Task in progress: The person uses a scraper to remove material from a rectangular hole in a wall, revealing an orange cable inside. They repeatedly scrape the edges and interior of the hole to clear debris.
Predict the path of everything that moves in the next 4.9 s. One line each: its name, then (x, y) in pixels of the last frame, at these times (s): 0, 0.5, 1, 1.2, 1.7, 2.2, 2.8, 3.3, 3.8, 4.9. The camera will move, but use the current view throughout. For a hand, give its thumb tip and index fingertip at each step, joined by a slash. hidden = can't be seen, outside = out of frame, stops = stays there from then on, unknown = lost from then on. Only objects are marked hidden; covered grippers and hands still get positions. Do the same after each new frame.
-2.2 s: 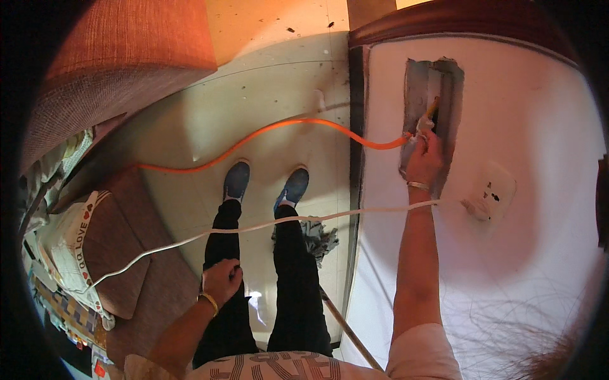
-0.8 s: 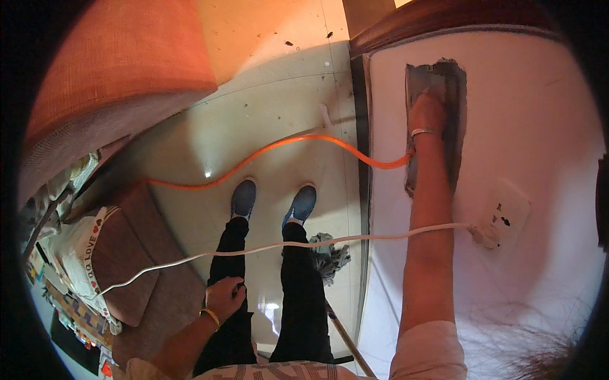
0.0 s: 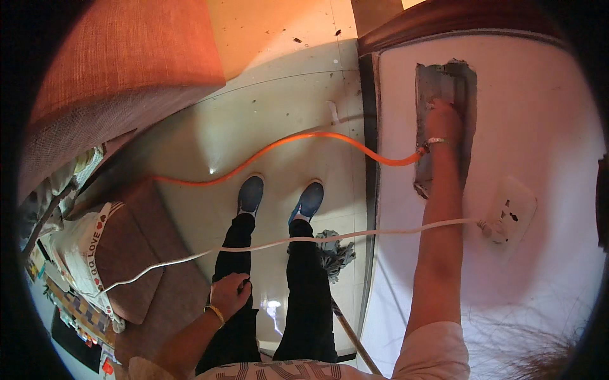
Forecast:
crumpled white wipe: (429, 104) (426, 94) (432, 101) (435, 104) (433, 99) (432, 158) (427, 135) hidden hidden (407, 127)
right hand: (433, 108)/(432, 103) (426, 97)/(427, 90) (429, 106)/(430, 97) (435, 103)/(433, 95) (437, 102)/(438, 94) (433, 160)/(437, 151) (426, 143)/(426, 136) (424, 150)/(429, 146) (419, 154)/(423, 154) (415, 129)/(410, 125)

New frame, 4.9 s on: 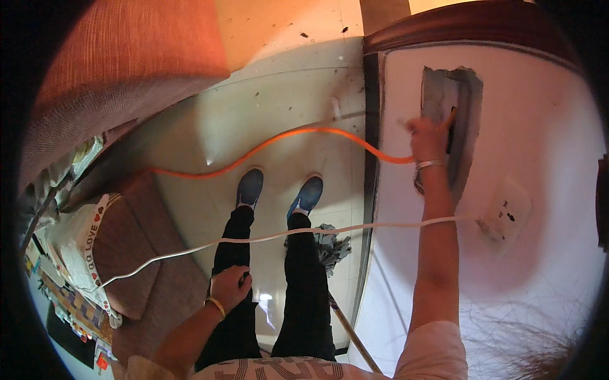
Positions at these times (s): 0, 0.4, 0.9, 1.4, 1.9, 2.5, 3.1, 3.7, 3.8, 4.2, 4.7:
crumpled white wipe: (410, 125) (422, 114) (411, 128) (424, 110) (430, 82) (411, 137) (420, 132) (419, 128) (419, 127) (420, 145) (422, 173)
right hand: (418, 128)/(413, 124) (426, 120)/(428, 111) (423, 125)/(418, 118) (431, 119)/(425, 108) (433, 94)/(429, 81) (424, 130)/(426, 133) (427, 127)/(424, 125) (426, 129)/(423, 129) (428, 123)/(424, 120) (429, 125)/(425, 122) (433, 170)/(435, 165)

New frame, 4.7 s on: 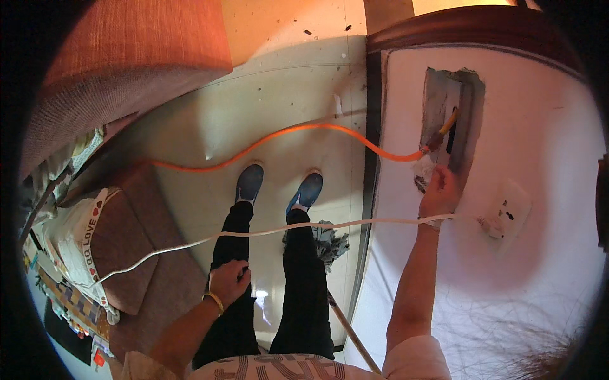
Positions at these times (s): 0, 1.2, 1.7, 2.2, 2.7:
crumpled white wipe: (423, 172) (431, 137) hidden hidden hidden
right hand: (435, 169)/(437, 164) (430, 145)/(431, 139) (427, 160)/(435, 158) (421, 156)/(430, 149) (421, 163)/(430, 148)

